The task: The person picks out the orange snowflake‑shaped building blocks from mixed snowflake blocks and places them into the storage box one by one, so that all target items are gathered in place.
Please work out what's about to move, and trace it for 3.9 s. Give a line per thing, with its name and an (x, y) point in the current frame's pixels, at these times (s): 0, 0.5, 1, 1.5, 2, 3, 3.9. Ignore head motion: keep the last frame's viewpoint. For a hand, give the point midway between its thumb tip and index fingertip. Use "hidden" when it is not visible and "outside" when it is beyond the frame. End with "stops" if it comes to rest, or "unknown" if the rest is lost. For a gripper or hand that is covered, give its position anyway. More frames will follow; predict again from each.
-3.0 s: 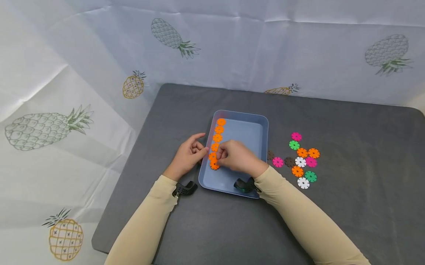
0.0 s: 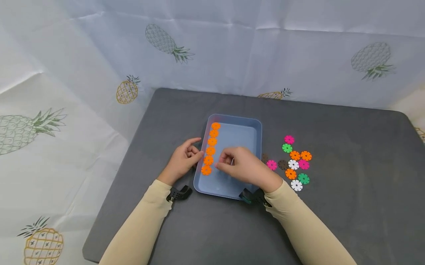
orange snowflake block: (291, 174) (291, 174) (291, 174) (291, 174) (291, 173) (286, 176) (272, 166)
right hand: (218, 169) (236, 177) (261, 178) (284, 178) (290, 177) (288, 178) (278, 169)

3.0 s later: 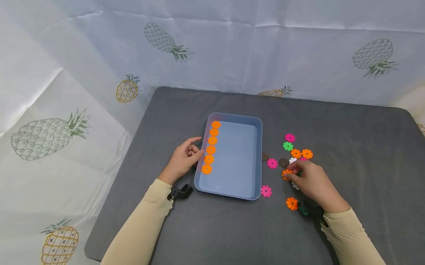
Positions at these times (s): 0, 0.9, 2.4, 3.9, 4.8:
orange snowflake block: (287, 174) (272, 165) (225, 172) (205, 183) (204, 181)
right hand: (289, 177) (279, 168) (230, 175) (213, 183) (210, 180)

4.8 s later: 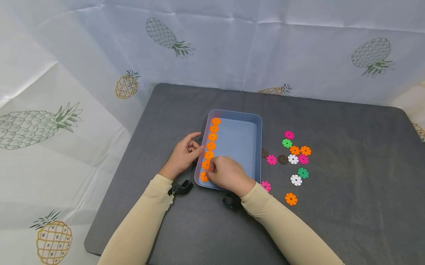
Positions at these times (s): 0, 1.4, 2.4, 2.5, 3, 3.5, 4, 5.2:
orange snowflake block: (291, 199) (291, 199) (291, 199) (291, 199) (291, 198) (289, 198) (284, 197) (249, 154)
right hand: (210, 176) (232, 173) (278, 196) (281, 199) (289, 205) (288, 205) (283, 200) (253, 157)

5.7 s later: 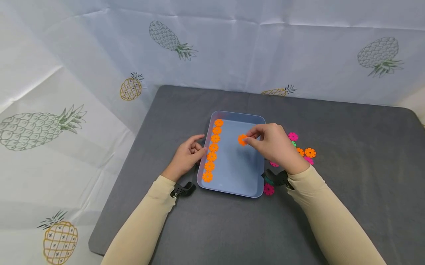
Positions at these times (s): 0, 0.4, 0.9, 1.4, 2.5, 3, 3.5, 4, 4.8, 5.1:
orange snowflake block: (243, 140) (239, 131) (235, 125) (230, 124) stops
right hand: (247, 141) (242, 131) (237, 125) (233, 123) (235, 123) (233, 123) (234, 123) (236, 123) (252, 130) (263, 135)

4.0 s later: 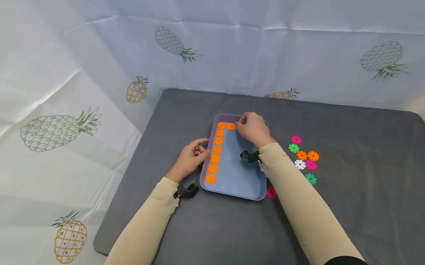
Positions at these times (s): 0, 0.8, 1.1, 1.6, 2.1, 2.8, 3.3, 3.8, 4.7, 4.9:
orange snowflake block: (301, 155) (301, 155) (301, 155) (301, 155) (301, 155) (302, 153) (298, 150) (280, 140) (245, 130) (240, 131)
right hand: (239, 126) (255, 133) (266, 138) (288, 140) (301, 150) (304, 154) (302, 151) (283, 139) (248, 129) (243, 130)

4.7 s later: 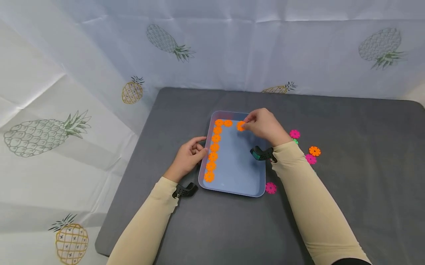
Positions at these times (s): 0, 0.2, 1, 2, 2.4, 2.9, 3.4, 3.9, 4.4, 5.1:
orange snowflake block: (241, 127) (237, 128) (226, 132) stops
orange snowflake block: (315, 151) (315, 151) (315, 151) (315, 151) (315, 151) (316, 151) (316, 151) (317, 151) (306, 147) (253, 134)
right hand: (245, 126) (240, 127) (230, 132) (233, 130) (245, 130) (276, 141) (310, 148) (320, 153) (308, 149) (256, 134)

